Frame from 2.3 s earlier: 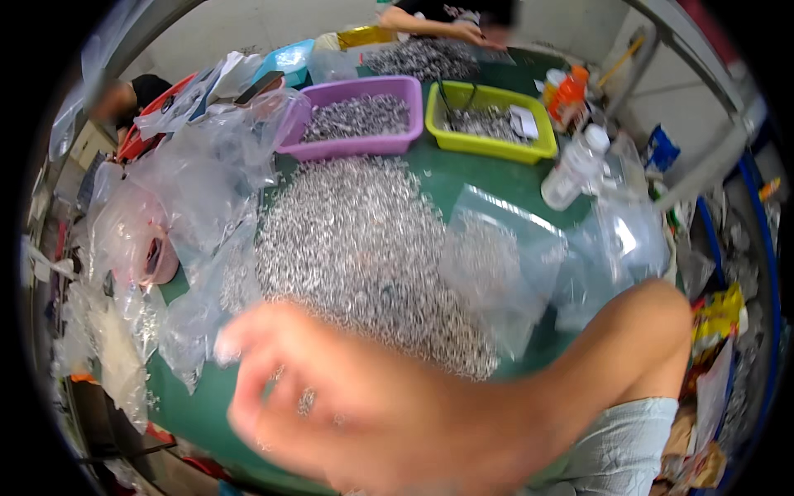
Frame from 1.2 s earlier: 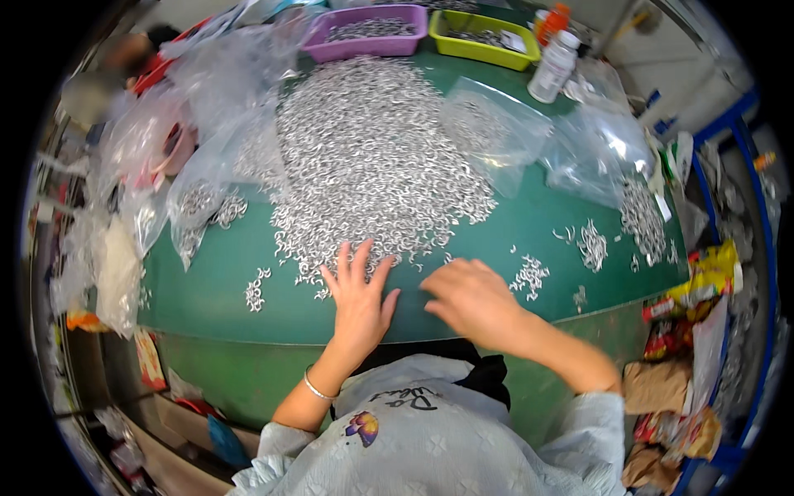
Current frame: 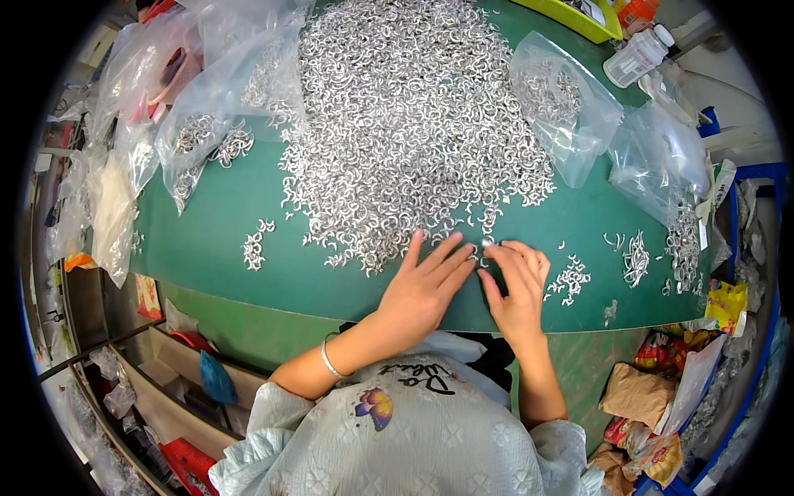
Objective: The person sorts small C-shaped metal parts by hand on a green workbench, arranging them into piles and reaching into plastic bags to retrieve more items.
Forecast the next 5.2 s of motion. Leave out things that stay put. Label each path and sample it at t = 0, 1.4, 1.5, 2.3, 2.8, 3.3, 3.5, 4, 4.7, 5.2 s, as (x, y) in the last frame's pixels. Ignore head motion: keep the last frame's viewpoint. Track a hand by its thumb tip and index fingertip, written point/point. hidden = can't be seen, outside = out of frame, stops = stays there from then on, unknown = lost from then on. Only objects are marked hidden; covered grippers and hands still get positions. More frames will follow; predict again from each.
small C-shaped metal part: hidden (467, 256) (467, 256) (462, 292) hidden hidden hidden hidden hidden hidden
small C-shaped metal part: hidden hidden (502, 246) (502, 246) (502, 246) (468, 283) hidden hidden hidden hidden
left hand: (449, 287)/(468, 263) (447, 317)/(466, 298) (445, 321)/(462, 300) (444, 335)/(459, 310) (440, 325)/(455, 305) (433, 318)/(443, 299) (442, 319)/(451, 300) (411, 307)/(418, 292) (354, 305)/(364, 295) (345, 287)/(346, 278)
right hand: (488, 269)/(489, 247) (496, 286)/(504, 253) (493, 294)/(495, 262) (487, 313)/(480, 284) (512, 280)/(519, 249) (474, 312)/(476, 282) (459, 324)/(457, 296) (497, 305)/(510, 274) (485, 317)/(505, 281) (523, 298)/(548, 270)

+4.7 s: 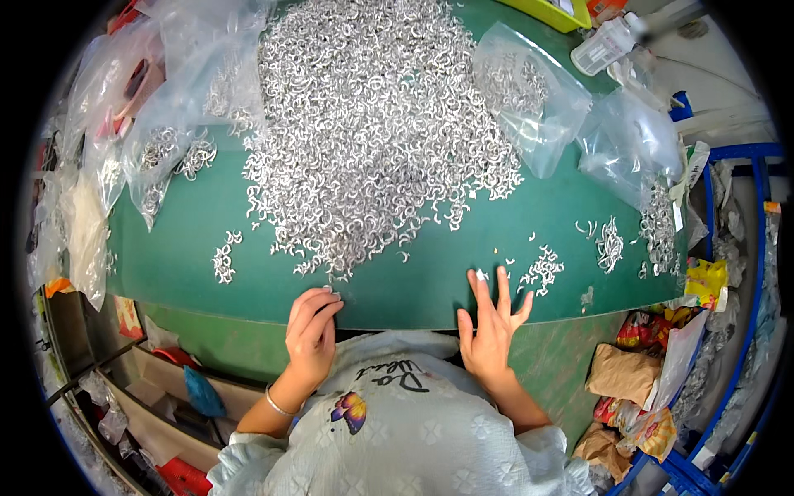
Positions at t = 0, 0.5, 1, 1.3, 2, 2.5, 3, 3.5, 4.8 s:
left hand: (329, 312)/(337, 302) (318, 294)/(318, 286) (358, 282)/(370, 262) (399, 290)/(410, 269) (381, 282)/(396, 263) (380, 267)/(385, 238) (388, 279)/(403, 262) (403, 270)/(417, 260) outside
right hand: (460, 314)/(478, 277) (497, 293)/(521, 264) (436, 283)/(439, 240) (437, 288)/(439, 256) (415, 272)/(421, 236) (408, 273)/(412, 242) (419, 273)/(427, 240) (427, 280)/(433, 251) (551, 297)/(567, 283)

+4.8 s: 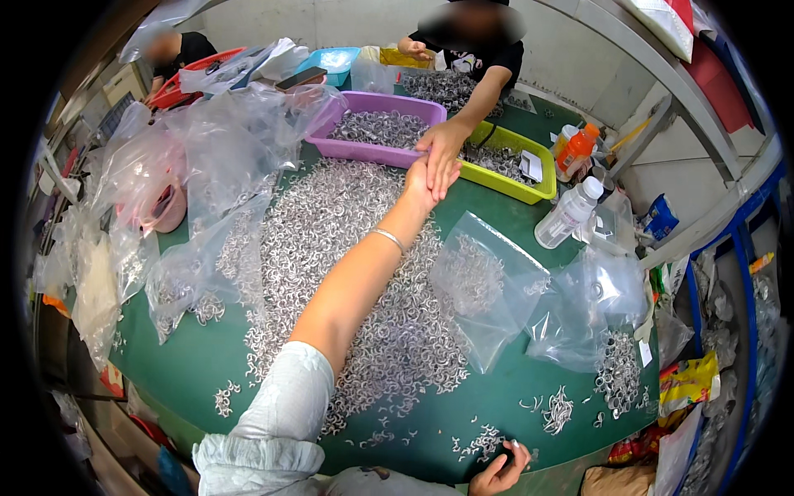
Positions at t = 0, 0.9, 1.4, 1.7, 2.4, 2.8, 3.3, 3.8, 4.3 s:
left hand: (424, 150)/(445, 152) (394, 414)/(411, 402) (391, 442)/(399, 426) (390, 449)/(400, 432) (375, 438)/(382, 429) (366, 441)/(369, 433) (325, 408)/(319, 397) (319, 399)/(313, 390) (319, 393)/(316, 390)
right hand: (497, 456)/(513, 443) (507, 443)/(514, 435) (412, 445)/(418, 422) (411, 443)/(415, 419) (420, 433)/(419, 420) (410, 437)/(415, 420) (408, 439)/(409, 427) stops

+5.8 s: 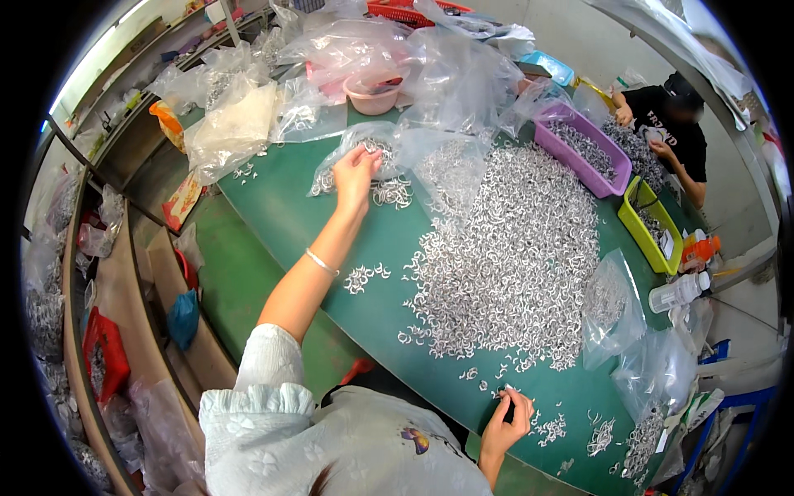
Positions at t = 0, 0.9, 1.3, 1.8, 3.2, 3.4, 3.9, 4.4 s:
left hand: (372, 152)/(367, 142) (511, 318)/(522, 302) (586, 177)/(594, 189) (582, 186)/(595, 192) (458, 396)/(470, 387) (468, 392)/(482, 384) (474, 408)/(492, 402) (466, 430)/(489, 419)
right hand: (507, 397)/(506, 389) (490, 384)/(507, 369) (505, 395)/(512, 387) (506, 399)/(510, 392) (497, 410)/(510, 400) (502, 412)/(519, 398) (491, 426)/(506, 410) (505, 417)/(528, 397)

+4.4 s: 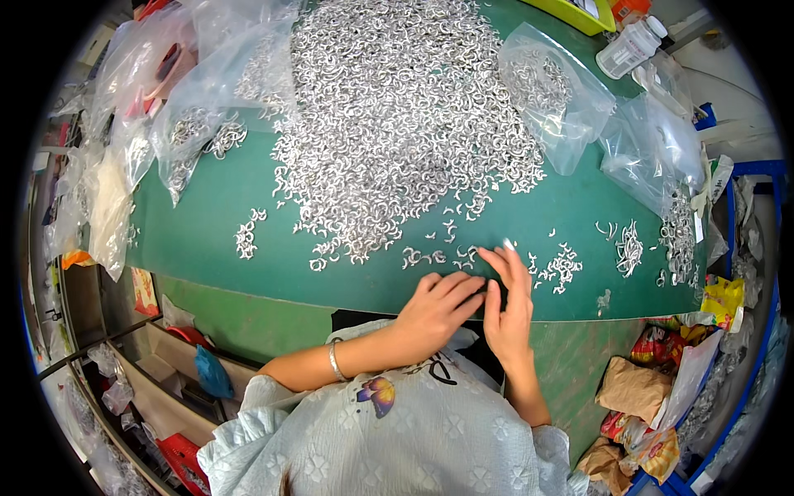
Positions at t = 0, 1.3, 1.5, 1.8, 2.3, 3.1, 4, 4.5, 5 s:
left hand: (460, 318)/(477, 293) (455, 316)/(471, 294) (451, 319)/(464, 295) (458, 319)/(472, 298) (452, 319)/(461, 303) (409, 307)/(416, 290) (398, 315)/(412, 291) (303, 290)/(310, 274) (270, 237)/(274, 225)
right hand: (494, 283)/(506, 248) (493, 278)/(488, 246) (494, 307)/(485, 275) (488, 280)/(474, 251) (483, 293)/(475, 274) (469, 276)/(462, 255) (474, 281)/(462, 269) (469, 276)/(458, 268) (472, 268)/(462, 252)

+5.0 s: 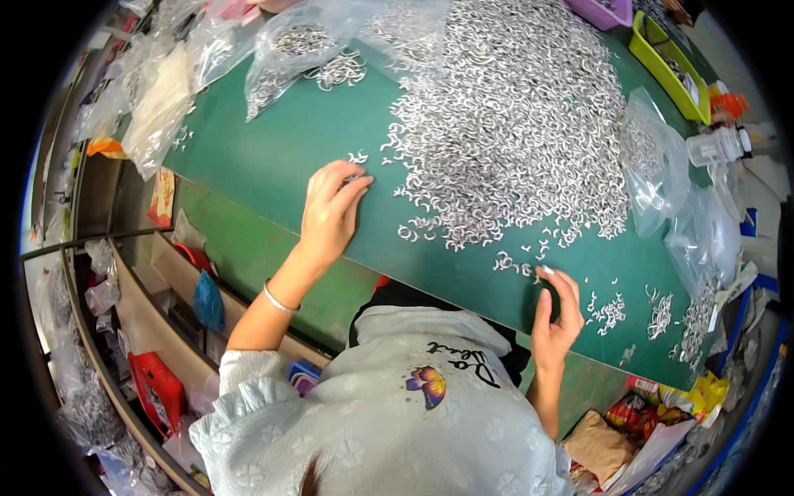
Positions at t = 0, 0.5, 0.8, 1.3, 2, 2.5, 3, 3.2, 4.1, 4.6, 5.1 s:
small tangle of C-shaped metal parts: (502, 262) (493, 261) (483, 259) (467, 255) (477, 271) (483, 282) (448, 273) (361, 235) hidden hidden hidden
left hand: (355, 190)/(367, 180) (492, 283)/(511, 262) (485, 279)/(497, 262) (473, 276)/(485, 258) (473, 303)/(474, 269) (475, 304)/(479, 265) (434, 289)/(445, 273) (356, 244)/(360, 229) (454, 264)/(469, 236) (456, 266)/(467, 246) (457, 267)/(476, 248)
right hand: (543, 289)/(542, 272) (528, 304)/(531, 281) (522, 302)/(525, 278) (501, 309)/(503, 282) (497, 291)/(491, 267) (505, 294)/(498, 271) (530, 293)/(527, 279) (534, 290)/(531, 276) (484, 281)/(490, 251) (497, 279)/(502, 256) (492, 293)/(492, 274)

